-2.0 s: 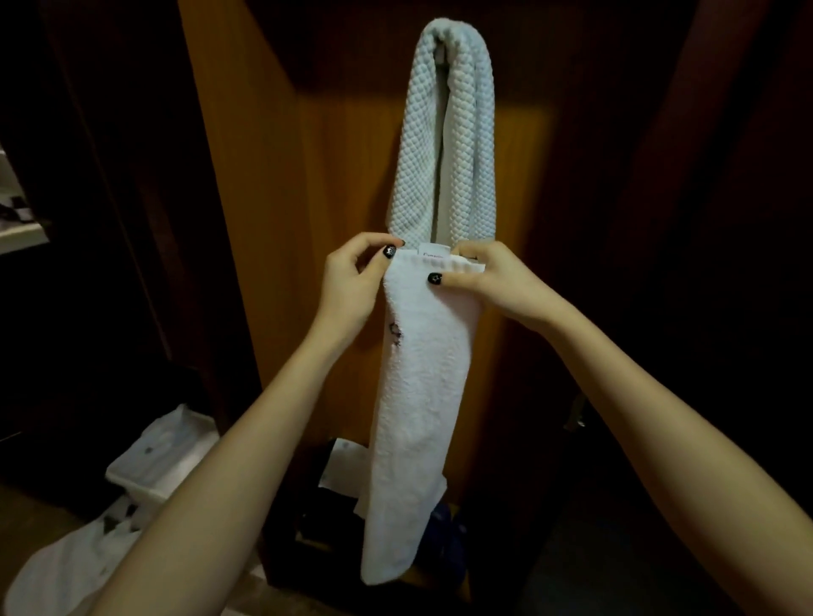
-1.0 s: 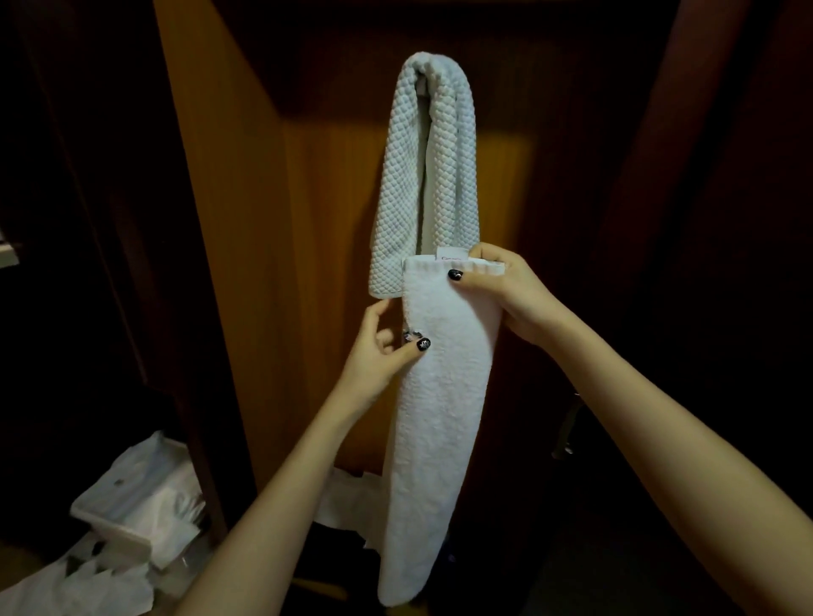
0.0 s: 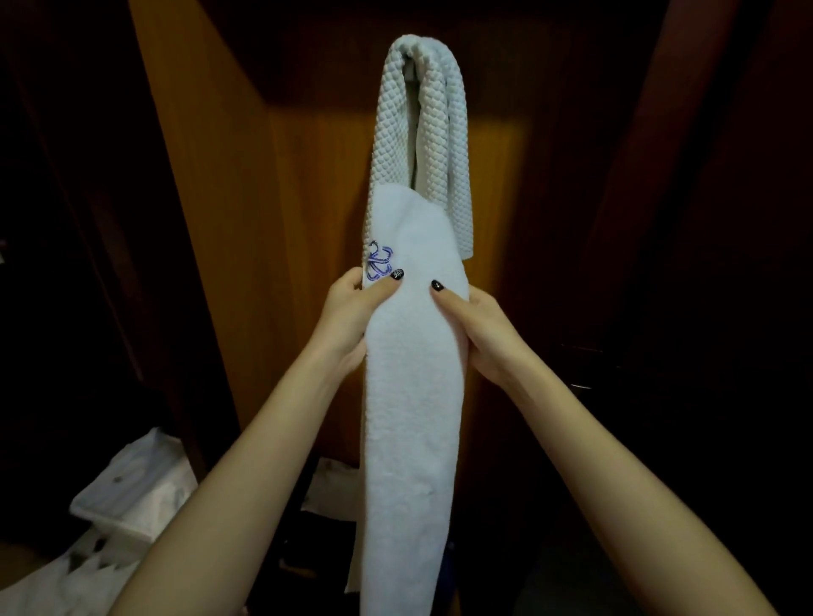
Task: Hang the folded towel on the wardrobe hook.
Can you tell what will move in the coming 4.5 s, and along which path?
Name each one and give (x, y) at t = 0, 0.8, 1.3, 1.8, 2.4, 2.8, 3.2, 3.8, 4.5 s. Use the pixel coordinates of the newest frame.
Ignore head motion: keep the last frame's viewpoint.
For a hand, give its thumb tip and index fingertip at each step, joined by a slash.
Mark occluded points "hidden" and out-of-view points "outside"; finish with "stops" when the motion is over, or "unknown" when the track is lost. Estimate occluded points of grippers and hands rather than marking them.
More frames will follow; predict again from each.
smooth white towel with purple logo: (412, 400) (432, 402) (439, 405) (451, 405) (429, 423) (429, 437) (443, 399) (453, 402) (456, 390)
left hand: (400, 279)/(396, 272) (403, 325)/(424, 330) (429, 323)/(425, 308) (433, 330)/(433, 321) (416, 309)/(417, 312) (385, 317)/(381, 325) (404, 367)/(404, 363) (414, 374)/(414, 365) (423, 372)/(430, 364)
right hand: (429, 289)/(418, 287) (463, 273)/(448, 266) (493, 274)/(474, 260) (473, 275)/(464, 267) (472, 318)/(454, 308) (447, 319)/(442, 300) (474, 287)/(469, 267) (482, 276)/(476, 254) (506, 265)/(499, 244)

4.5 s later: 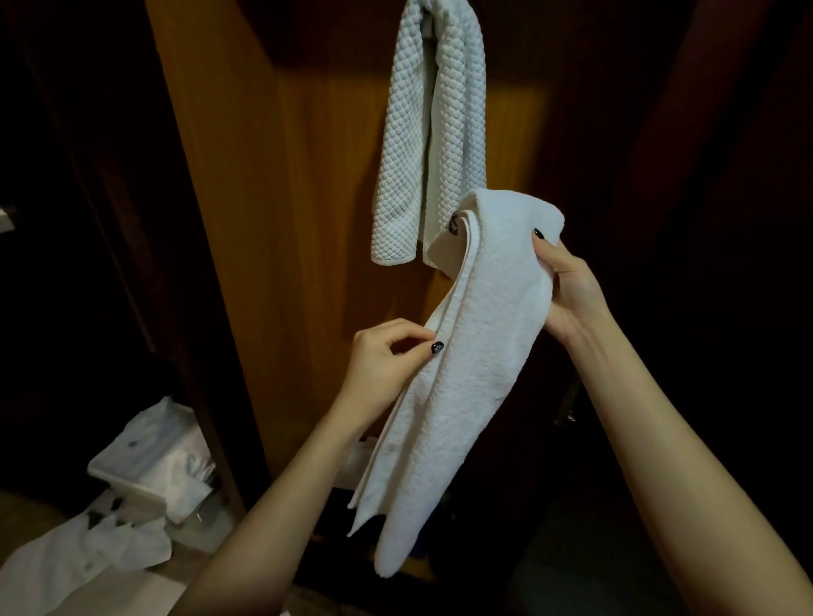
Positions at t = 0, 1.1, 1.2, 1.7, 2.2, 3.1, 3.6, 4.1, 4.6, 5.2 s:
smooth white towel with purple logo: (467, 362) (471, 350) (476, 350) (479, 351) (442, 327) outside outside outside outside outside
left hand: (434, 344)/(442, 335) (445, 389)/(438, 379) (443, 401)/(435, 392) (448, 425)/(455, 400) (379, 359)/(395, 355) outside (383, 2)/(390, 10) (404, 28)/(406, 30) outside (389, 102)/(389, 79)
right hand: (524, 236)/(517, 213) (503, 227)/(513, 201) (506, 228)/(517, 200) (517, 227)/(529, 200) (551, 238)/(549, 236) outside (521, 21)/(524, 30) (502, 44)/(501, 84) (484, 22)/(477, 23) (465, 80)/(460, 66)

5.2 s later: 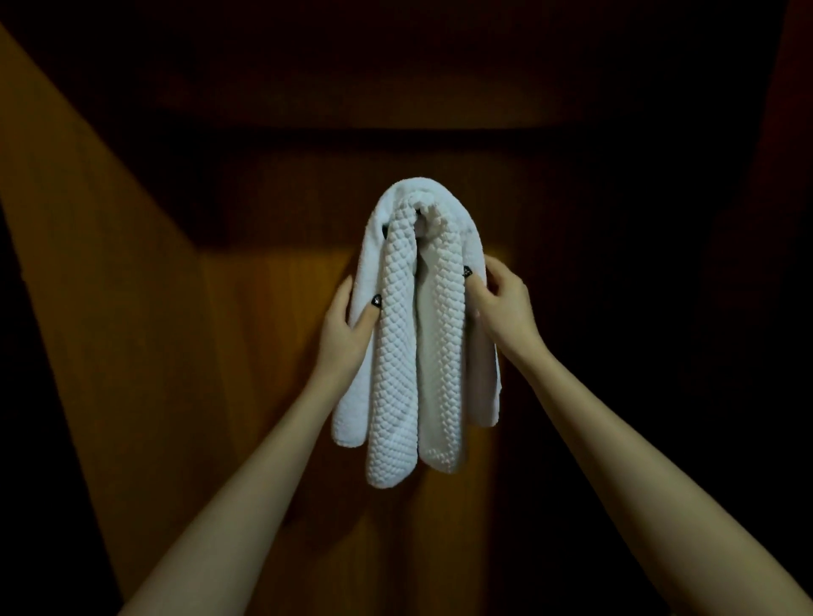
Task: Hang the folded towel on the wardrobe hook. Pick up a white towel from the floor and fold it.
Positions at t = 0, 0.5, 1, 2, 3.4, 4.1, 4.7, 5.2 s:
left hand: (376, 300)/(368, 272) (371, 213)/(380, 194) (369, 334)/(376, 321) (387, 385)/(363, 381) unknown
right hand: (467, 273)/(455, 258) (483, 223)/(471, 211) (474, 334)/(467, 313) (455, 384)/(467, 358) unknown

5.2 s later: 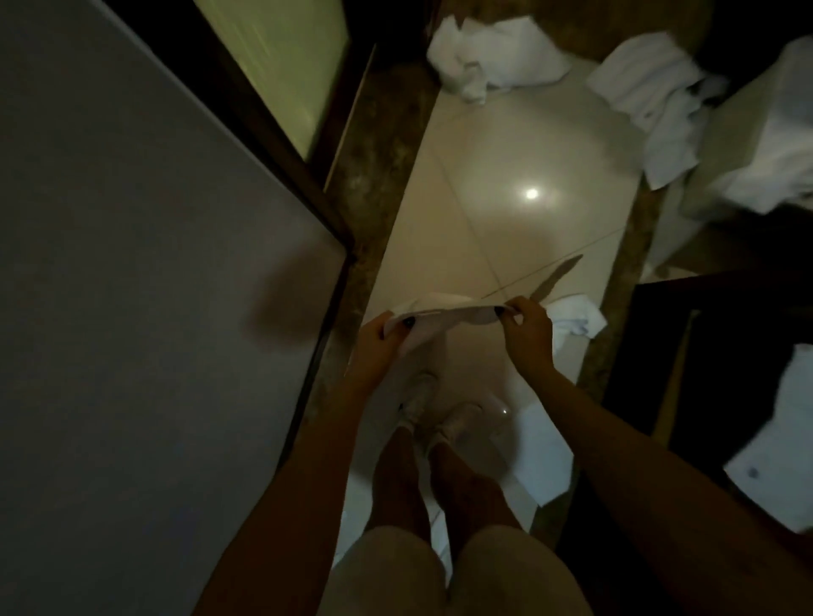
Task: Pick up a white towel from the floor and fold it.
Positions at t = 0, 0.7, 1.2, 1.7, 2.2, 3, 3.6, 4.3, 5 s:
waffle-textured white towel with embossed logo: (445, 328) (811, 498) outside outside outside outside hidden hidden hidden
left hand: (404, 323)/(409, 335) outside outside outside outside unknown
right hand: (500, 309)/(501, 322) outside outside outside unknown

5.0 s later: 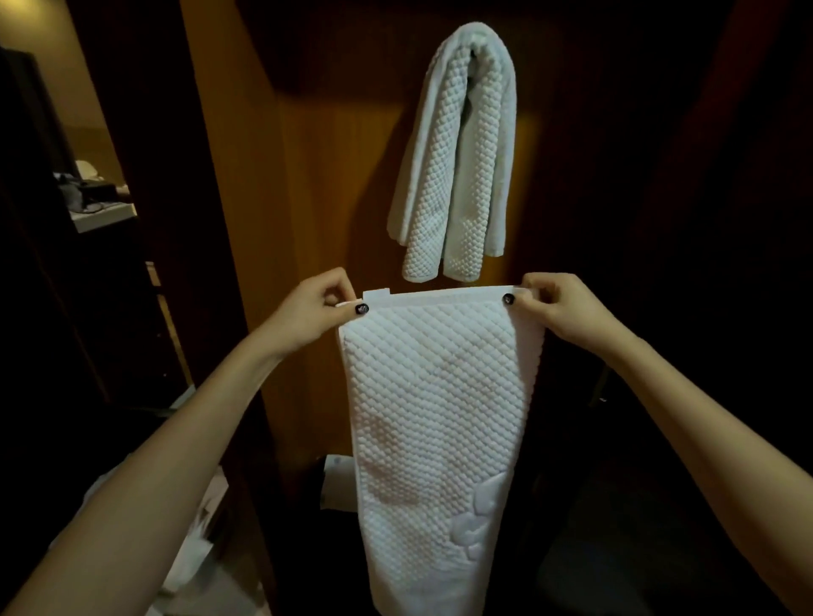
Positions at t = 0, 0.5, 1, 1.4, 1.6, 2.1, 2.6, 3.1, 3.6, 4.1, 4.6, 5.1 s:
waffle-textured white towel with embossed logo: (434, 451) (436, 480) (412, 467) (426, 476) (424, 483) (400, 479) (420, 421) (422, 414) (429, 400) (467, 402) (493, 413) (483, 414)
left hand: (368, 306)/(353, 306) (381, 332)/(380, 333) (422, 328)/(420, 326) (418, 314)/(427, 304) (411, 321)/(422, 308) (391, 328)/(399, 303) (361, 239)/(366, 222) (396, 235)/(394, 216) (417, 341)/(412, 326) (420, 375)/(416, 375) (444, 384)/(451, 401) (431, 382)/(445, 389)
right hand: (506, 294)/(538, 311) (519, 366)/(494, 358) (459, 370)/(456, 367) (430, 327)/(432, 318) (424, 330)/(428, 328) (448, 346)/(466, 349) (425, 245)/(451, 244) (443, 252)/(436, 243) (457, 215)/(467, 214) (504, 208)/(521, 210) (535, 211)/(532, 208) (534, 205)/(533, 201)

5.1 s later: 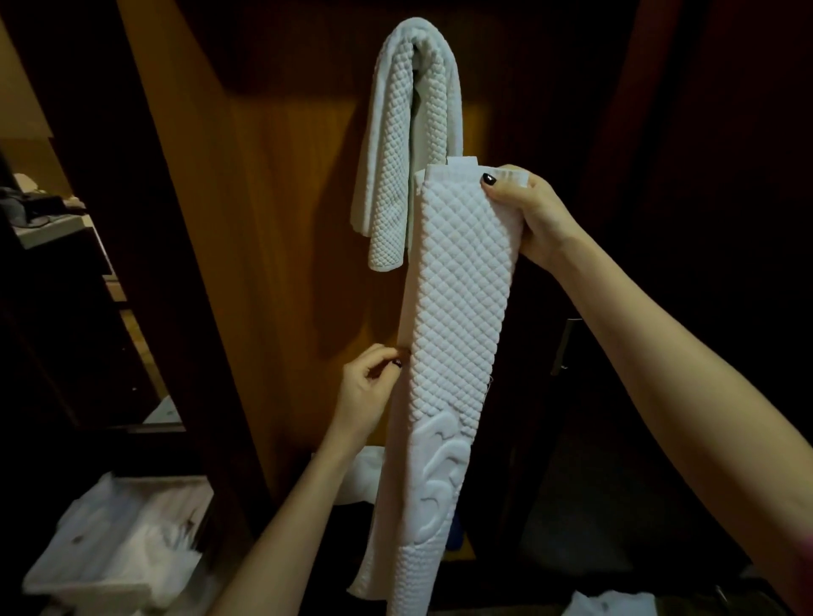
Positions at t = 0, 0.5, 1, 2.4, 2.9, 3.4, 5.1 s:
waffle-textured white towel with embossed logo: (447, 381) (456, 365) (435, 413) (452, 415) (450, 381) (420, 276) (408, 27)
left hand: (399, 359)/(411, 362) (434, 362)/(416, 329) (427, 330)/(434, 318) (428, 372)/(417, 357) (438, 370)/(434, 363) (387, 282)/(398, 269) unknown
right hand: (477, 186)/(476, 182) (478, 176)/(479, 174) (472, 324)/(451, 345) (499, 289)/(467, 297) (499, 243)/(469, 255) (547, 133)/(511, 142) (482, 35)/(469, 59)

